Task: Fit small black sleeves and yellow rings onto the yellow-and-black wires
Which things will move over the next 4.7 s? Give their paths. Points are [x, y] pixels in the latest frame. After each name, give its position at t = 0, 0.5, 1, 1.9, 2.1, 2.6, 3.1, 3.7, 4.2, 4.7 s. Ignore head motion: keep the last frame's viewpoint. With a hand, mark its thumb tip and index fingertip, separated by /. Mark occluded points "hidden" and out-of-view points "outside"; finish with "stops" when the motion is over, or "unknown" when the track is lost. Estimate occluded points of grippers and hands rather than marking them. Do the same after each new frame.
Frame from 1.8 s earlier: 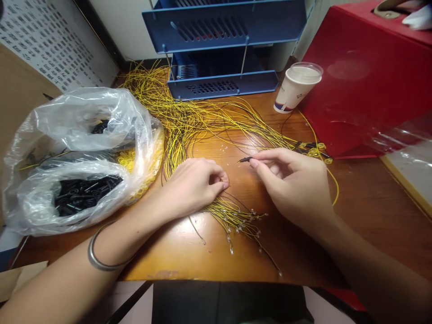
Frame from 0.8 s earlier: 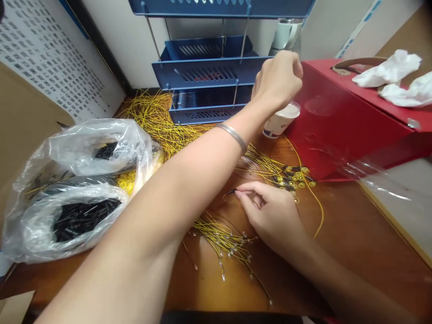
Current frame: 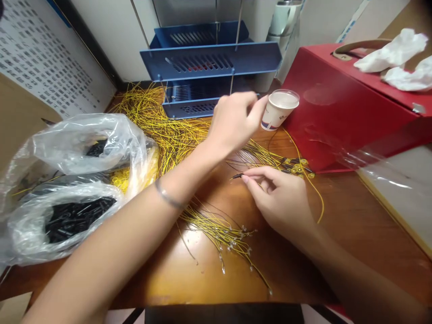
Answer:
small black sleeve: [238, 176] [242, 171] [244, 178] [245, 176] [244, 177] [243, 178] [246, 179] hidden hidden hidden
left hand: [268, 98]/[257, 120] [241, 177]/[239, 182] [237, 180]/[241, 187] [238, 180]/[237, 179] [237, 180]/[237, 181] [235, 180]/[237, 185] [236, 182]/[237, 187] stops
right hand: [248, 178]/[245, 177] [251, 174]/[247, 173] [244, 181]/[238, 177] [245, 179]/[241, 178] [244, 180]/[241, 178] [243, 181]/[239, 180] [244, 182]/[239, 182] [244, 185]/[241, 188] stops

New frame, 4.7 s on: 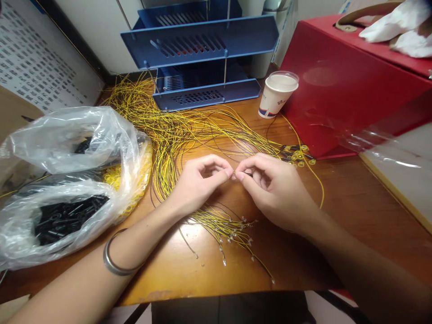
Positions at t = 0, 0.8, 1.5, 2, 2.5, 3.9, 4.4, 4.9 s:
left hand: [235, 172]/[233, 176] [236, 173]/[235, 177] [235, 174]/[234, 177] [234, 175]/[233, 176] [234, 175]/[233, 176] [234, 168]/[233, 178] [237, 179]/[234, 176] [235, 175]/[227, 194]

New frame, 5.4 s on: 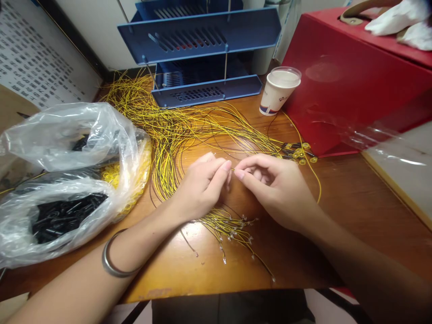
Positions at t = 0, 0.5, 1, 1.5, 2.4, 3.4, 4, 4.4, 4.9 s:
yellow-and-black wire pair: [319, 184] [226, 161] [228, 167] [223, 161] [223, 161] [223, 159] [229, 167] [216, 156] [225, 165]
left hand: [231, 165]/[226, 189] [211, 145]/[214, 172] [230, 160]/[227, 188] [210, 141]/[213, 176] [214, 147]/[218, 182] [209, 143]/[215, 175] [231, 159]/[229, 186] [194, 132]/[204, 163] [225, 151]/[223, 185]
right hand: [239, 173]/[237, 177] [243, 170]/[239, 172] [236, 175]/[232, 175] [240, 170]/[236, 169] [239, 170]/[235, 169] [240, 169]/[235, 168] [237, 172]/[232, 172] [239, 171]/[236, 169] [237, 173]/[233, 171]

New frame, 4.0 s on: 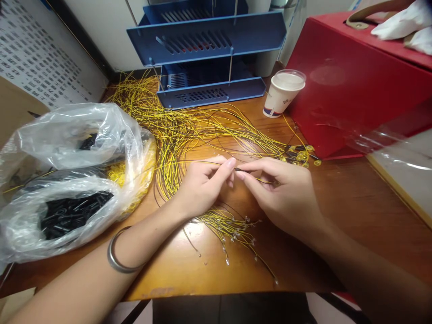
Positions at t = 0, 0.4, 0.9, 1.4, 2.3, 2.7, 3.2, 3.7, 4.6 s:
small black sleeve: [240, 170] [242, 167] [239, 169] [240, 169] [238, 168] [242, 167] [232, 164] [217, 154] [237, 169]
yellow-and-black wire pair: [234, 168] [221, 157] [230, 166] [232, 168] [231, 166] [221, 156] [223, 159] [228, 162] [227, 164]
left hand: [236, 160]/[233, 187] [200, 133]/[209, 163] [229, 152]/[227, 185] [232, 150]/[226, 183] [231, 153]/[230, 184] [205, 132]/[211, 161] [221, 147]/[223, 172] [205, 141]/[207, 166] [229, 156]/[227, 182]
right hand: [241, 173]/[236, 173] [244, 172]/[241, 170] [241, 174]/[238, 172] [243, 173]/[238, 173] [242, 173]/[238, 171] [245, 171]/[241, 170] [244, 172]/[240, 172] [270, 163]/[245, 172] [235, 178]/[232, 165]

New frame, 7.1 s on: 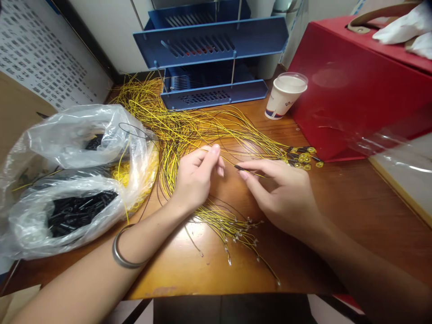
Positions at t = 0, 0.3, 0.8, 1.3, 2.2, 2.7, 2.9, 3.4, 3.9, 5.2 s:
small black sleeve: [240, 167] [240, 167] [241, 166] [242, 166] [227, 151] [235, 156] [241, 162] stops
yellow-and-black wire pair: [226, 160] [228, 162] [228, 159] [227, 157] [208, 143] [219, 151] [227, 156] [229, 157] stops
left hand: [221, 147]/[225, 173] [229, 150]/[227, 171] [227, 150]/[228, 168] [237, 158]/[236, 171] [220, 143]/[224, 157] [226, 150]/[229, 164] [235, 156]/[233, 170] [239, 164]/[238, 164] [237, 161]/[235, 165] [240, 161]/[238, 170]
right hand: [244, 174]/[237, 169] [244, 173]/[237, 168] [244, 173]/[237, 168] [245, 172]/[239, 164] [227, 206]/[227, 218] [238, 178]/[244, 138] [241, 173]/[239, 158] [247, 168]/[242, 160] stops

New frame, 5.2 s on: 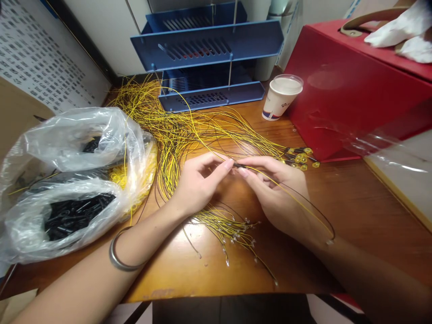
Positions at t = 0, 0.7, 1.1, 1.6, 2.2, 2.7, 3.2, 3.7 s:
left hand: [236, 162]/[235, 171] [221, 151]/[222, 166] [231, 155]/[229, 173] [232, 158]/[232, 174] [230, 155]/[227, 175] [221, 151]/[223, 168] [208, 138]/[213, 151] [234, 160]/[235, 169]

